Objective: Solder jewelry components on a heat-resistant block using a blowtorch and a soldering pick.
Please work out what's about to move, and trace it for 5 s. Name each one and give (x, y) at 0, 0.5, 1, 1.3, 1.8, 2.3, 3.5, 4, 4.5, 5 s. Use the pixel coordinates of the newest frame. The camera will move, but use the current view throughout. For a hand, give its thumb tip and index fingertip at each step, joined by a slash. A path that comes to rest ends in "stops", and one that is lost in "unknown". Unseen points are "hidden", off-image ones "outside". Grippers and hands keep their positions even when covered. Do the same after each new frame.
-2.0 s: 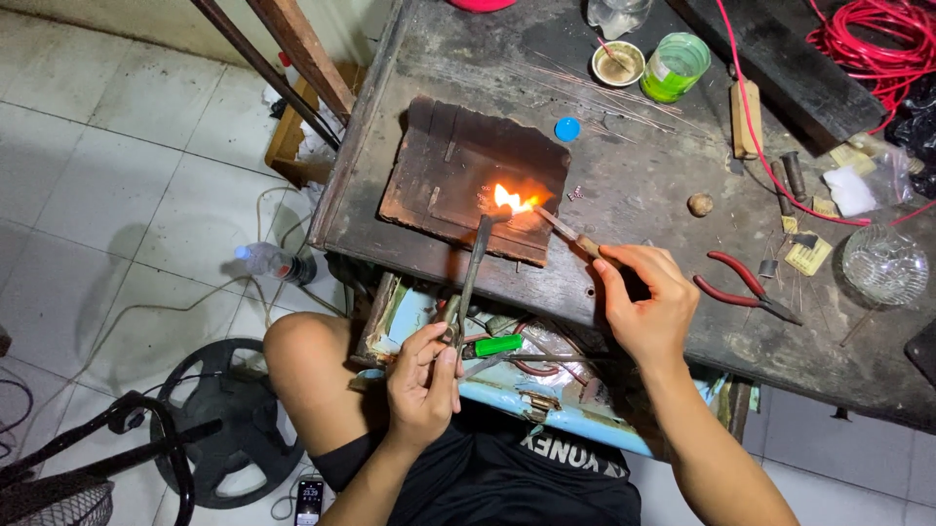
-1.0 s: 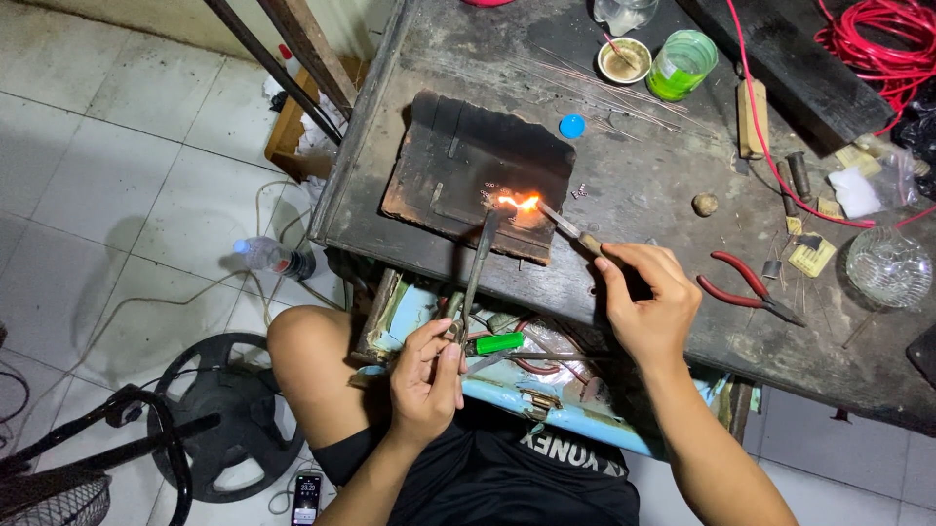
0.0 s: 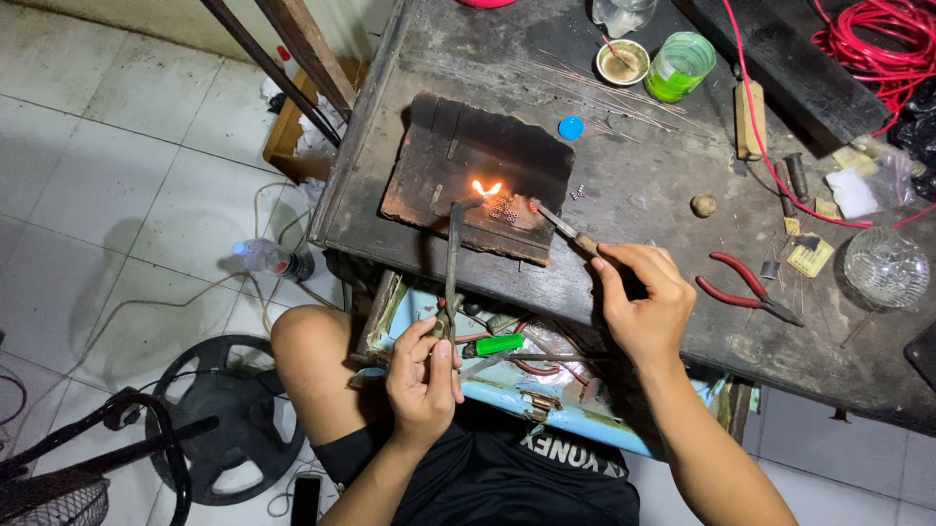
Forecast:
metal blowtorch: (450, 281) (454, 280) (471, 285) (470, 283) (472, 287) (475, 288) (477, 288) (477, 289) (476, 287) (451, 260)
left hand: (443, 348)/(434, 322) (445, 350)/(438, 323) (453, 353)/(450, 325) (451, 354)/(448, 325) (454, 357)/(449, 328) (455, 358)/(452, 330) (457, 358)/(454, 330) (457, 357)/(455, 331) (456, 356)/(454, 330) (439, 331)/(433, 303)

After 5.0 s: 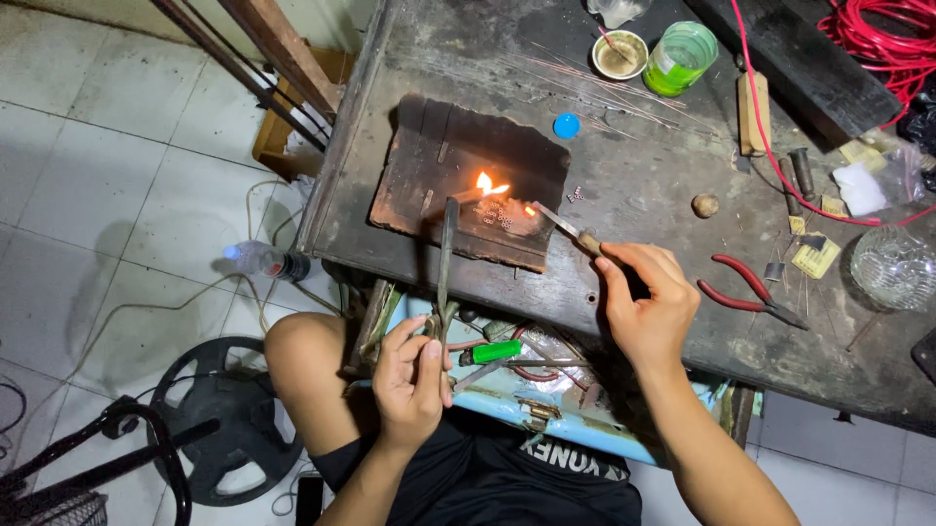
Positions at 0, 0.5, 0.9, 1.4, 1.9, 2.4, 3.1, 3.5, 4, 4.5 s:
metal blowtorch: (443, 275) (445, 273) (431, 272) (425, 272) (425, 271) (425, 273) (433, 271) (436, 271) (459, 281) (465, 284)

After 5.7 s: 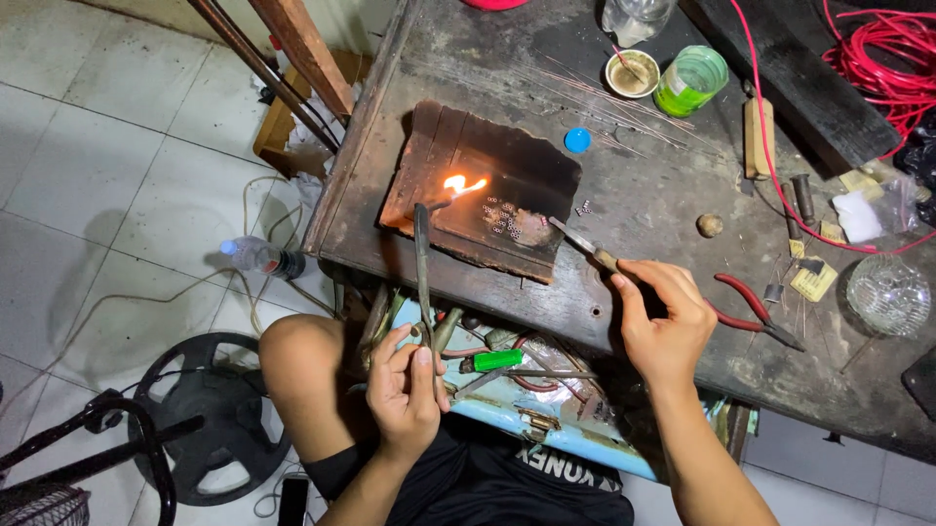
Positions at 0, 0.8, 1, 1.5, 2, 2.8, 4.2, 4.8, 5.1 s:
wooden-handled soldering pick: (604, 259) (590, 257) (589, 257) (590, 257) (589, 258) (583, 260) (579, 266) (586, 265) (587, 265)
right hand: (622, 271)/(621, 268) (607, 270)/(606, 266) (606, 270)/(606, 266) (605, 269)/(605, 268) (604, 271)/(605, 267) (595, 274)/(596, 268) (590, 281)/(594, 277) (598, 281)/(602, 277) (601, 281)/(603, 277)

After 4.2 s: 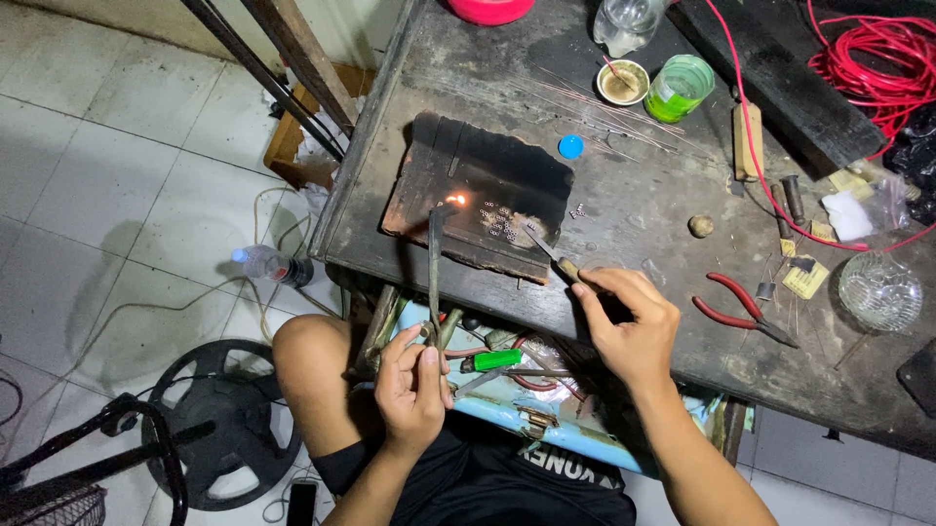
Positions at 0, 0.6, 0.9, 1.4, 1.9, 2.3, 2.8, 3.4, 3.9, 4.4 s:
metal blowtorch: (433, 282) (434, 282) (434, 281) (435, 282) (437, 281) (464, 288) (466, 293) (464, 304) stops
wooden-handled soldering pick: (567, 269) (574, 268) (575, 268) (577, 269) (583, 267) (589, 259) (586, 263) (587, 257) stops
left hand: (429, 355)/(422, 329) (430, 356)/(423, 328) (429, 356)/(422, 328) (430, 356)/(422, 329) (431, 355)/(423, 327) (444, 357)/(442, 329) (441, 359)/(442, 332) (439, 369)/(439, 344) (439, 377)/(437, 351) (441, 378)/(439, 351)
right hand: (578, 284)/(582, 279) (585, 284)/(589, 279) (589, 283)/(590, 279) (589, 282)/(592, 280) (596, 280)/(598, 277) (602, 271)/(605, 268) (600, 273)/(600, 269) (601, 267)/(601, 263) stops

